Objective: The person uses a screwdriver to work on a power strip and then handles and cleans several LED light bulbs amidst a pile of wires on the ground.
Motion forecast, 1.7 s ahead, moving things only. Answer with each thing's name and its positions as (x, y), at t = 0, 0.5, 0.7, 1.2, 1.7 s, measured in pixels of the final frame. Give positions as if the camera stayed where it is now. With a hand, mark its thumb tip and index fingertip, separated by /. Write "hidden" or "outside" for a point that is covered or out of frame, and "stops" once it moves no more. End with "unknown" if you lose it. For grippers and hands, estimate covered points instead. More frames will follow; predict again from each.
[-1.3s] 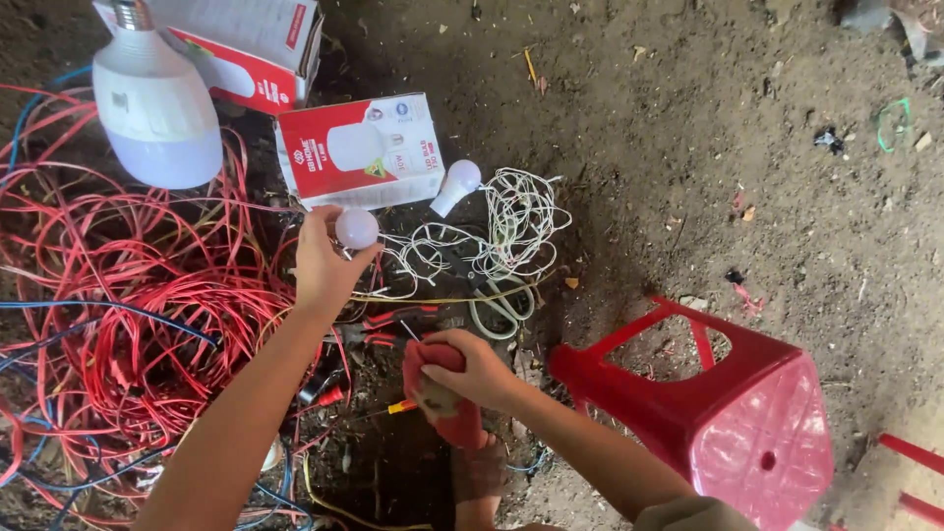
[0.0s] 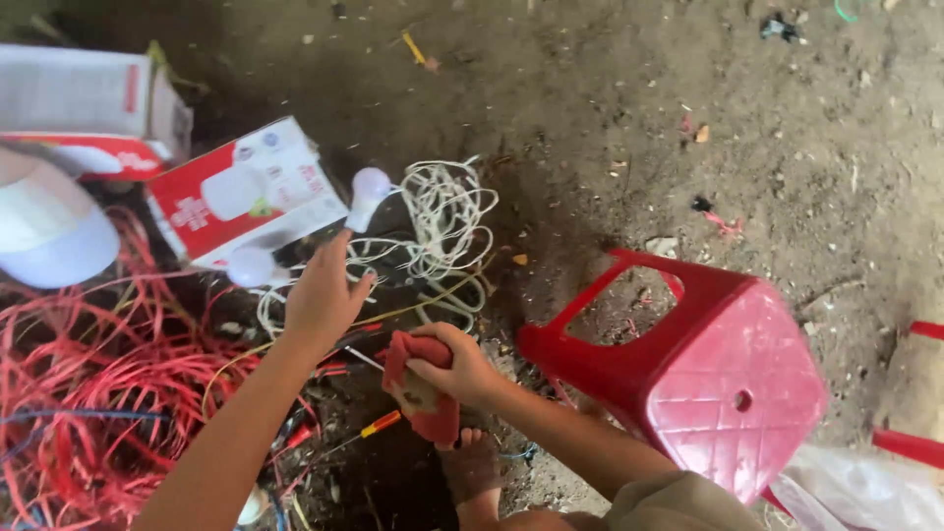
small white LED bulb: (367, 193) (376, 174) (379, 194) (330, 259) outside
red cleaning cloth: (420, 389) (443, 384) (435, 381) (402, 391) (406, 483)
left hand: (372, 277)/(351, 240) (385, 202)/(376, 161) (381, 209)/(370, 186) (333, 278)/(321, 220) outside/(178, 528)
right hand: (412, 364)/(414, 336) (440, 357)/(446, 332) (431, 355)/(438, 329) (403, 374)/(399, 345) (398, 452)/(392, 382)

